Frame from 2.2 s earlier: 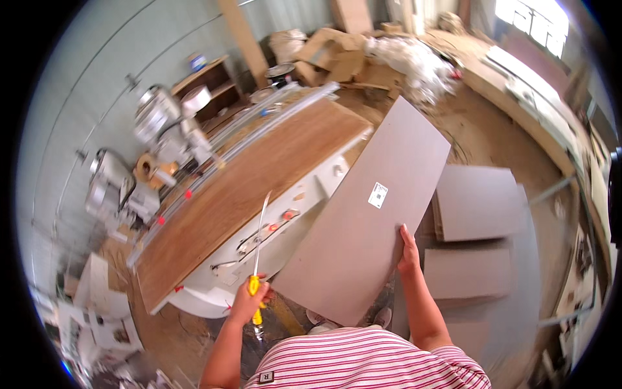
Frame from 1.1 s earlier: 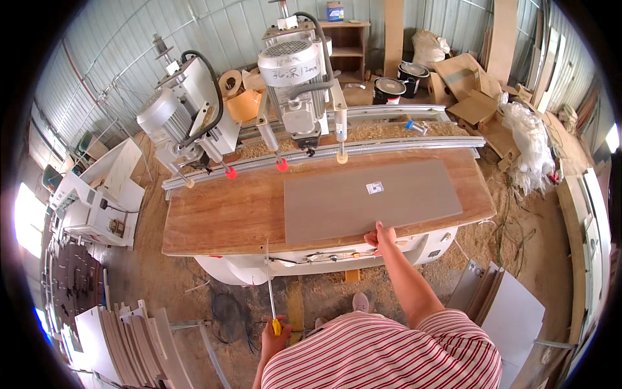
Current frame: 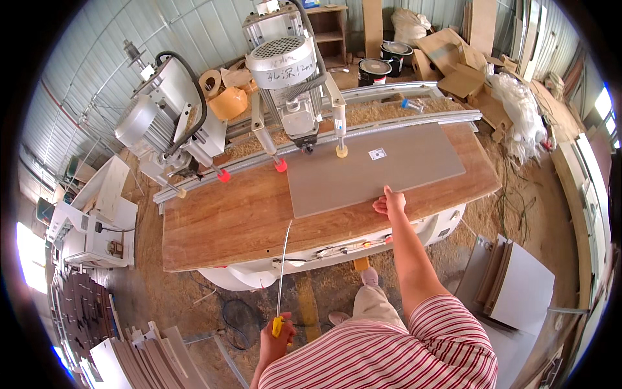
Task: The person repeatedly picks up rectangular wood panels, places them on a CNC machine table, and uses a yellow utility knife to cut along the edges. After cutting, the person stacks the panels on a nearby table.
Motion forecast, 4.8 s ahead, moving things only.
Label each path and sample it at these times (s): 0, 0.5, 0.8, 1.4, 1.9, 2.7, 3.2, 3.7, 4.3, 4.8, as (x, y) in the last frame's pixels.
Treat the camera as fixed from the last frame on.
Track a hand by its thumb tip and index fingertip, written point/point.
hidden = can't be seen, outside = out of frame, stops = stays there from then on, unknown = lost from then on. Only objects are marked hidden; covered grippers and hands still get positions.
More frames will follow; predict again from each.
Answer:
grey-brown wood panel with white label: (375, 169) (376, 169) (376, 168) (376, 167) (361, 169) (269, 196) stops
yellow air blow gun with long nozzle: (277, 326) (286, 321) (288, 323) (282, 316) (315, 314) (281, 348) (274, 347) (275, 342) (290, 332) (273, 330)
left hand: (287, 322)/(290, 318) (297, 317)/(299, 314) (299, 315)/(300, 314) (294, 304)/(296, 305) (326, 306)/(326, 306) (290, 341)/(292, 340) (284, 344)/(285, 338) (285, 338)/(287, 333) (304, 332)/(307, 329) (280, 323)/(283, 324)
right hand: (386, 186)/(382, 197) (384, 185)/(380, 197) (391, 188)/(389, 198) (445, 186)/(450, 160) (422, 190)/(428, 165) (324, 213)/(334, 187) (322, 212)/(333, 186) (321, 218)/(324, 197) (352, 282)/(353, 279) (363, 192)/(368, 190)

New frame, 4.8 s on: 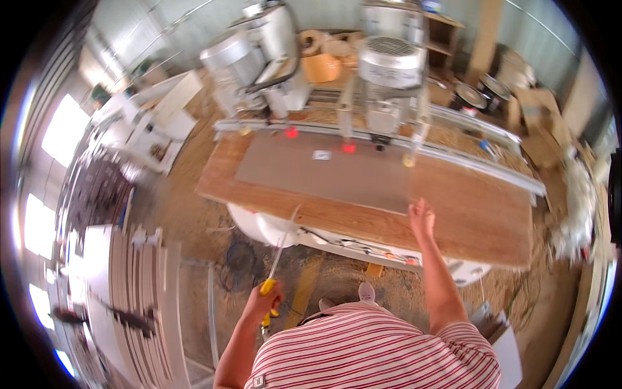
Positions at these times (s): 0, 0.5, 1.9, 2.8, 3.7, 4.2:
grey-brown wood panel with white label: (322, 170) (291, 182) (126, 341) (99, 324) stops
yellow air blow gun with long nozzle: (267, 288) (278, 271) outside (134, 378) outside outside
left hand: (277, 285)/(280, 287) (291, 262)/(291, 262) (158, 388)/(155, 385) (138, 374)/(141, 373) (180, 388)/(182, 385) (197, 385)/(198, 382)
right hand: (410, 206)/(415, 206) (357, 234)/(358, 239) (150, 337)/(142, 329) (117, 332)/(107, 328) (168, 311)/(166, 309) (241, 319)/(242, 314)

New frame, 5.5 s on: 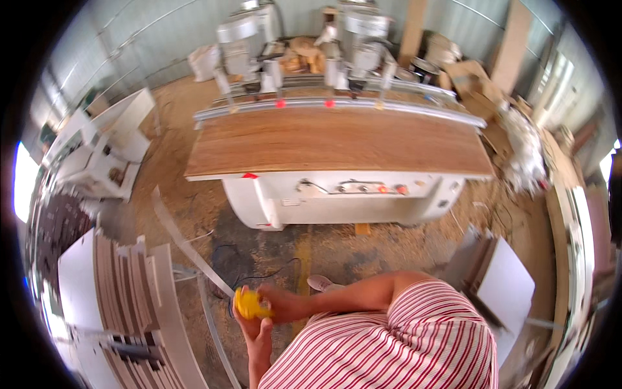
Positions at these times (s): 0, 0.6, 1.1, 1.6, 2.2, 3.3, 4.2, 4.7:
grey-brown wood panel with white label: (78, 280) (78, 280) (78, 280) (78, 280) (78, 280) (78, 280) (93, 368) (84, 369)
yellow air blow gun with long nozzle: (250, 303) (443, 226) (431, 221) (434, 217) hidden hidden hidden hidden
cart loaded with stacked panels: (121, 316) (121, 316) (121, 316) (121, 316) (121, 316) (121, 316) (138, 326) (131, 335)
left hand: (263, 319)/(239, 294) (302, 302)/(302, 302) (313, 298)/(310, 300) (359, 339)/(357, 339) (335, 380)/(335, 378) outside outside outside
right hand: (266, 315)/(255, 297) (424, 229)/(435, 233) (416, 222)/(426, 227) (419, 237)/(418, 239) (304, 258)/(304, 259) (95, 280)/(106, 275) (88, 278)/(100, 271) (82, 279)/(93, 273)

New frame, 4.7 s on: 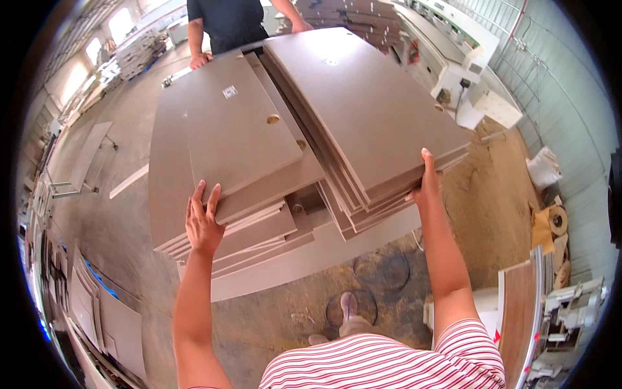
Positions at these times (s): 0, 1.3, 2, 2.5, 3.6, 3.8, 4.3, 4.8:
grey-brown wood panel with white label: (238, 122) (201, 61) (181, 49) (169, 44) (155, 40) (155, 40) (150, 41) (144, 44)
cart loaded with stacked panels: (296, 160) (229, 74) (211, 44) (196, 36) (172, 33) (170, 33) (164, 32) (161, 33)
left hand: (219, 223)/(217, 185) (189, 103)/(190, 79) (175, 73)/(175, 55) (168, 61)/(169, 47) (155, 49)/(153, 40) (154, 48)/(153, 39) (148, 47)/(147, 39) (144, 48)/(143, 40)
right hand: (425, 150)/(419, 156) (298, 39)/(312, 48) (257, 24)/(265, 34) (237, 18)/(245, 25) (206, 13)/(211, 19) (203, 13)/(207, 18) (191, 14)/(196, 18) (182, 18)/(188, 20)

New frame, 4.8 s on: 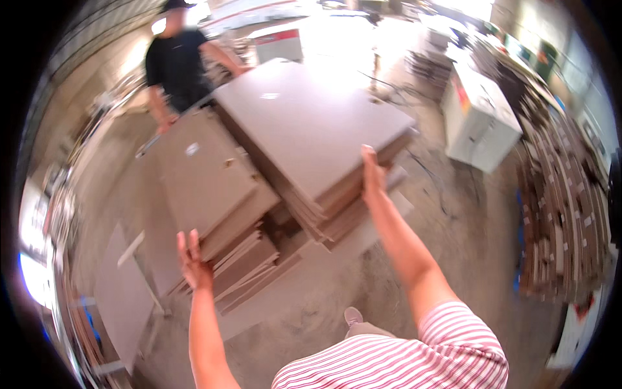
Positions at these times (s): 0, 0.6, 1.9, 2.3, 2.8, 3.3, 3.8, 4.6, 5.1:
grey-brown wood panel with white label: (202, 170) (212, 171) (208, 176) (212, 181) (212, 181) (212, 181) (212, 181) hidden hidden
cart loaded with stacked panels: (272, 190) (268, 170) (252, 176) (246, 308) stops
left hand: (211, 262)/(196, 234) (228, 211)/(218, 195) (238, 193)/(226, 186) (309, 204)/(300, 199) (405, 243)/(401, 248) (434, 287)/(432, 292) (415, 353)/(414, 353) outside unknown
right hand: (369, 151)/(382, 161) (303, 133)/(327, 142) (360, 187)/(362, 183) (385, 183)/(387, 184) (385, 181)/(385, 183) (387, 242)/(387, 243) (338, 322)/(337, 321) outside outside

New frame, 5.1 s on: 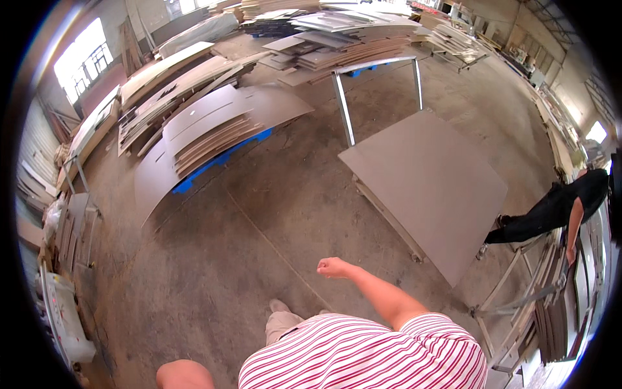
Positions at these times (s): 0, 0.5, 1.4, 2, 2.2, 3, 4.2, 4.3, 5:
flat trolley with metal handle: (432, 187) (432, 187) (413, 121) (370, 104) (359, 90) (295, 102) (178, 181) (176, 181) (132, 224)
right hand: (320, 270)/(321, 269) (322, 194)/(325, 197) (338, 75)/(342, 80) (308, 94)/(312, 104) (297, 97)/(303, 107) (253, 158)/(264, 157) (145, 235)/(150, 231) (141, 237)/(145, 232) (120, 301)/(127, 303)

